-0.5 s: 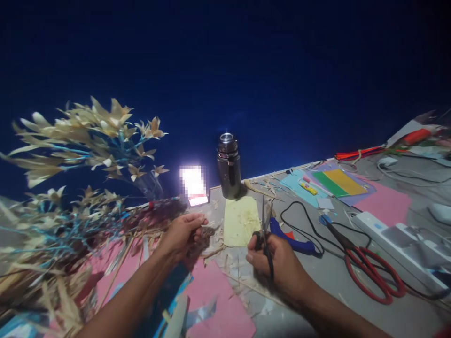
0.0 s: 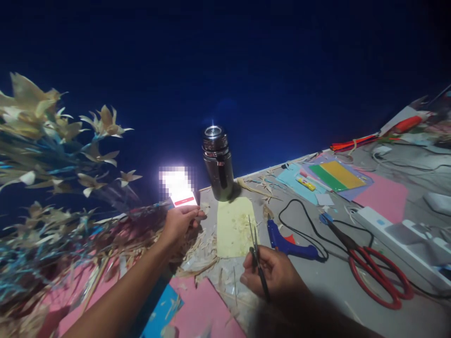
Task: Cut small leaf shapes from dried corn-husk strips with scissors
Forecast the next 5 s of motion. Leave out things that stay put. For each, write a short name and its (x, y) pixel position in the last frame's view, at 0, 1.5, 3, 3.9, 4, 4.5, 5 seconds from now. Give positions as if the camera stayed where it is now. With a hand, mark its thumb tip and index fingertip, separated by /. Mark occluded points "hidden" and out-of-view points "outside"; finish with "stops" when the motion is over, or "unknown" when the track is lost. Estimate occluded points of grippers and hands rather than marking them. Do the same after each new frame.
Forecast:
small black-handled scissors: (256, 257) (250, 261) (260, 253) (260, 256) (262, 254) (244, 297) (243, 299)
small corn-husk piece: hidden hidden (241, 278) (247, 294) (248, 289) (221, 281) (218, 281)
left hand: (204, 210)/(203, 210) (244, 269)/(244, 238) (243, 269)/(234, 291) (256, 297)/(245, 301) (253, 293)/(245, 294) (221, 287)/(223, 280) (218, 286)/(220, 281)
right hand: (241, 283)/(246, 273) (245, 298)/(244, 282) (246, 297)/(251, 264) (251, 306)/(250, 268) (251, 299)/(252, 266) (248, 337)/(251, 333) (245, 334)/(257, 333)

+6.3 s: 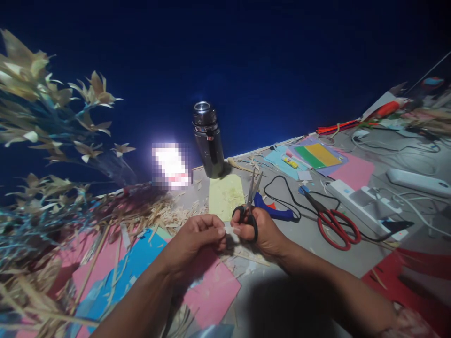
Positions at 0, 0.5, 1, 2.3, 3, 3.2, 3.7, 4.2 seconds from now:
small black-handled scissors: (249, 207) (249, 202) (248, 203) (231, 224) (223, 247) (224, 248) (222, 255) (227, 243)
small corn-husk piece: (228, 228) (196, 197) hidden hidden hidden hidden hidden hidden
small corn-husk piece: hidden hidden hidden hidden (210, 269) (212, 270) (213, 271) (216, 277)
left hand: (231, 230)/(225, 236) (199, 198)/(198, 202) unknown
right hand: (231, 231)/(235, 223) (233, 222)/(237, 216) (233, 221)/(237, 219) (221, 246)/(228, 239) (214, 283)/(214, 264) (218, 277)/(216, 262) (217, 277)/(216, 266) (226, 256)/(224, 252)

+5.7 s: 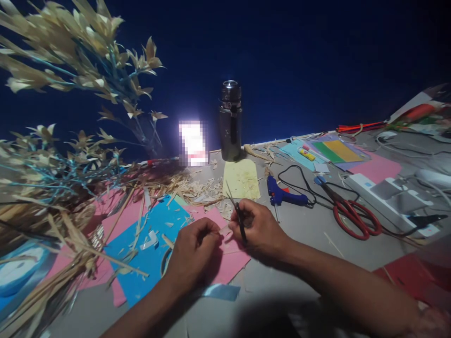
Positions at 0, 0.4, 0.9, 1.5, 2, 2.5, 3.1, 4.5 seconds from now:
small black-handled scissors: (237, 212) (233, 220) (239, 236) (241, 204) (246, 198) (244, 197) (225, 237) (227, 242)
small corn-husk piece: (227, 235) (225, 236) (223, 235) (227, 233) (219, 231) (217, 228) (195, 226) (196, 229)
left hand: (217, 235)/(221, 243) (219, 237)/(220, 250) (224, 230)/(225, 243) (221, 225)/(221, 238) (220, 224)/(218, 236) (219, 226)/(215, 236) (196, 223)/(188, 231) (195, 226)/(189, 230)
right hand: (231, 227)/(235, 225) (229, 231)/(235, 229) (235, 230)/(229, 229) (224, 230)/(231, 217) (228, 221)/(235, 210) (230, 227)/(233, 217) (224, 264)/(222, 262) (227, 268)/(238, 268)

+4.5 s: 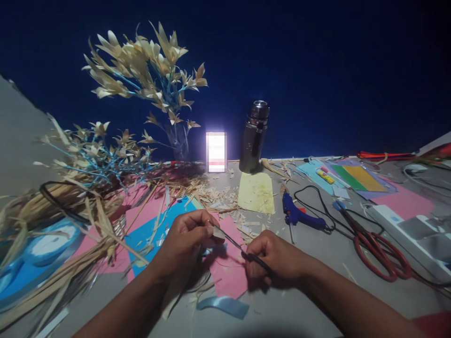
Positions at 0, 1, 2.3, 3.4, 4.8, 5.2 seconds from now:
small black-handled scissors: (243, 253) (263, 217) (235, 246) (265, 224) (244, 239) (239, 251)
small corn-husk piece: (218, 233) (244, 248) (227, 227) (238, 237) (227, 233) (222, 227)
left hand: (218, 230)/(212, 233) (244, 244)/(236, 251) (231, 224)/(223, 233) (238, 233)/(229, 239) (230, 226)/(225, 233) (224, 221)/(219, 229)
right hand: (243, 279)/(253, 282) (246, 239)/(249, 229) (222, 269)/(236, 278) (239, 247)/(244, 235) (234, 267)/(241, 265) (227, 280)/(246, 282)

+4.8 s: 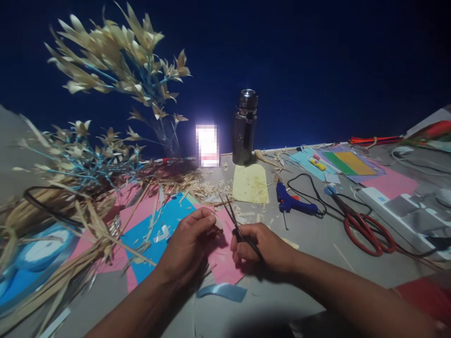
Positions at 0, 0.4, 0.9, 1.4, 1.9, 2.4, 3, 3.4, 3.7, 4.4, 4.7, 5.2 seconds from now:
small black-handled scissors: (237, 229) (232, 241) (240, 226) (251, 217) (239, 226) (230, 238) (231, 235) (232, 237) (232, 236) (249, 216) (256, 215) (236, 232)
small corn-husk piece: (218, 224) (214, 219) (216, 219) (235, 242) (219, 215) (221, 220) (223, 219) (221, 219) (222, 218) (228, 229) (235, 234) (222, 221)
left hand: (221, 218)/(217, 225) (215, 214)/(211, 222) (217, 215)/(212, 222) (233, 236)/(229, 244) (223, 218)/(218, 224) (221, 222)/(219, 223) (223, 219)/(219, 222) (223, 219)/(220, 225) (224, 220)/(221, 226) (227, 222)/(223, 231) (237, 233)/(233, 240) (224, 222)/(218, 228)
right hand: (227, 256)/(235, 253) (221, 269)/(241, 269) (227, 252)/(234, 248) (235, 249)/(240, 236) (233, 239)/(233, 254) (217, 259)/(231, 265) (223, 249)/(231, 268) (221, 255)/(231, 268) (222, 257)/(233, 267) (227, 237)/(234, 231) (233, 235)/(239, 226) (224, 253)/(233, 257)

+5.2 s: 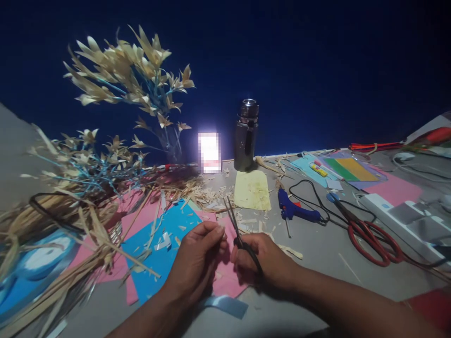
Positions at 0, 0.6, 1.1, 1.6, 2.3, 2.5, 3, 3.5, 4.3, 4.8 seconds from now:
small black-handled scissors: (239, 239) (234, 248) (233, 250) (232, 251) (259, 218) (260, 217) (259, 218) (263, 216) (260, 215) (262, 207)
small corn-husk piece: (225, 228) (220, 227) (219, 227) (218, 229) (239, 251) (240, 245) (239, 247) (241, 243) (236, 232) (225, 170)
left hand: (227, 229)/(221, 235) (224, 228)/(218, 235) (225, 229)/(217, 237) (224, 232)/(217, 240) (243, 255)/(239, 256) (242, 251)/(236, 255) (241, 252)/(239, 250) (239, 251)/(241, 244) (237, 229)/(229, 238) (225, 166)/(223, 165)
right hand: (226, 262)/(235, 266) (229, 271)/(238, 283) (226, 270)/(239, 290) (228, 268)/(244, 294) (239, 245)/(245, 234) (242, 238)/(246, 231) (240, 249)/(245, 235) (246, 242)/(248, 232) (243, 236)/(246, 229) (248, 228)/(250, 225)

